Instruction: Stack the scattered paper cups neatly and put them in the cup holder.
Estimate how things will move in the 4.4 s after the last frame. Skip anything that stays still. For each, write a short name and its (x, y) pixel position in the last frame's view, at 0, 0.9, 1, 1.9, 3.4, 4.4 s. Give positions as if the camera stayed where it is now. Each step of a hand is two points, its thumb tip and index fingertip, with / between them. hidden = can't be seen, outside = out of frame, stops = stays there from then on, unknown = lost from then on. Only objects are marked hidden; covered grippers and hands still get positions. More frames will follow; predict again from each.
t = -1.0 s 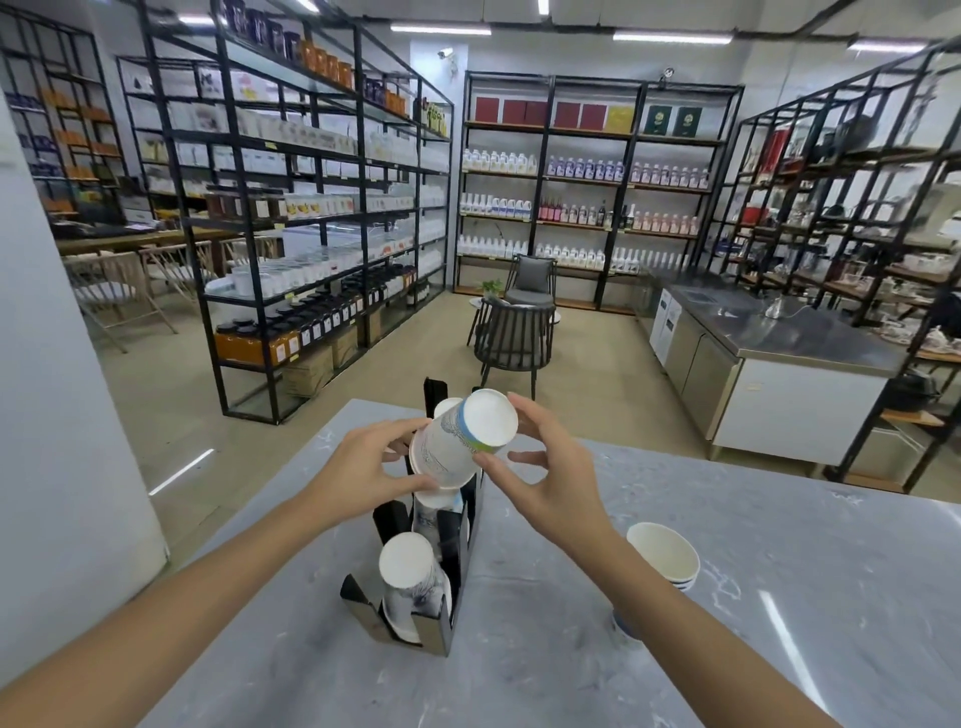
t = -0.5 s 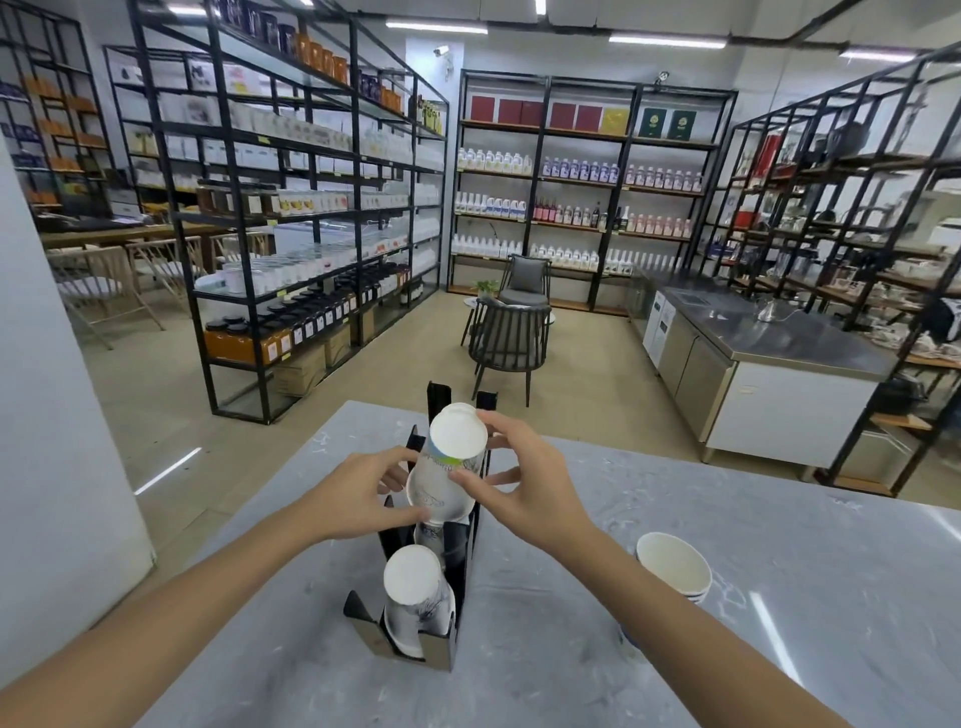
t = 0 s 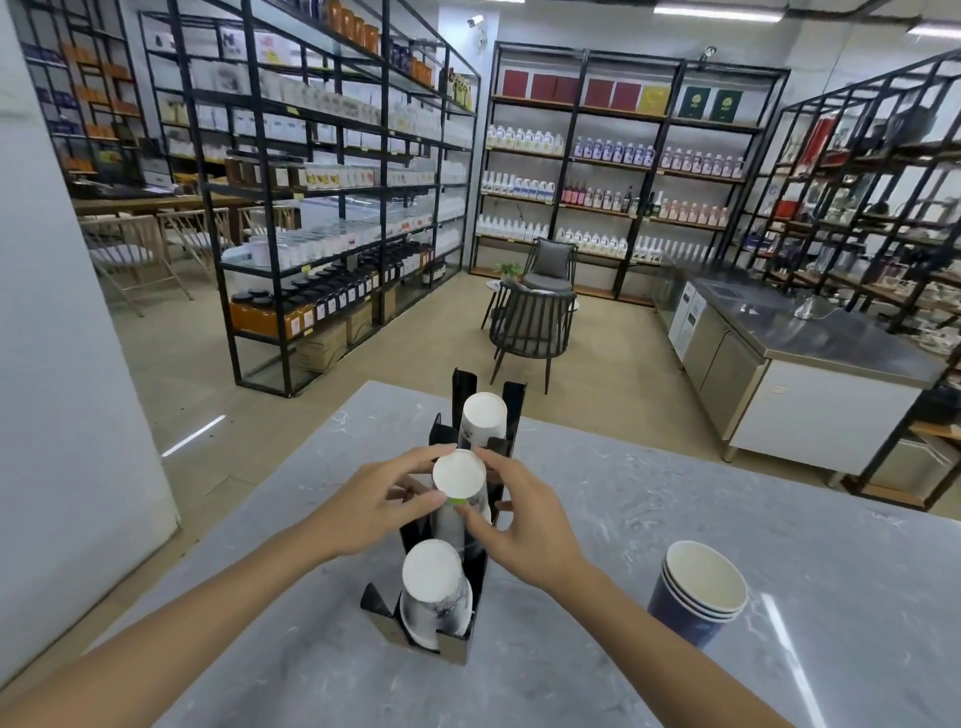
blue paper cup stack: (695, 596) (695, 596) (695, 596) (695, 623) (653, 467) (496, 364)
left hand: (446, 494)/(454, 448) (514, 490)/(522, 444) (549, 508)/(561, 459) (698, 624)/(769, 590) (598, 493)/(598, 422) (482, 422)/(468, 375)
right hand: (459, 504)/(474, 449) (545, 524)/(549, 482) (580, 536)/(584, 489) (677, 677)/(699, 625) (704, 498)/(757, 447) (501, 359)/(538, 297)

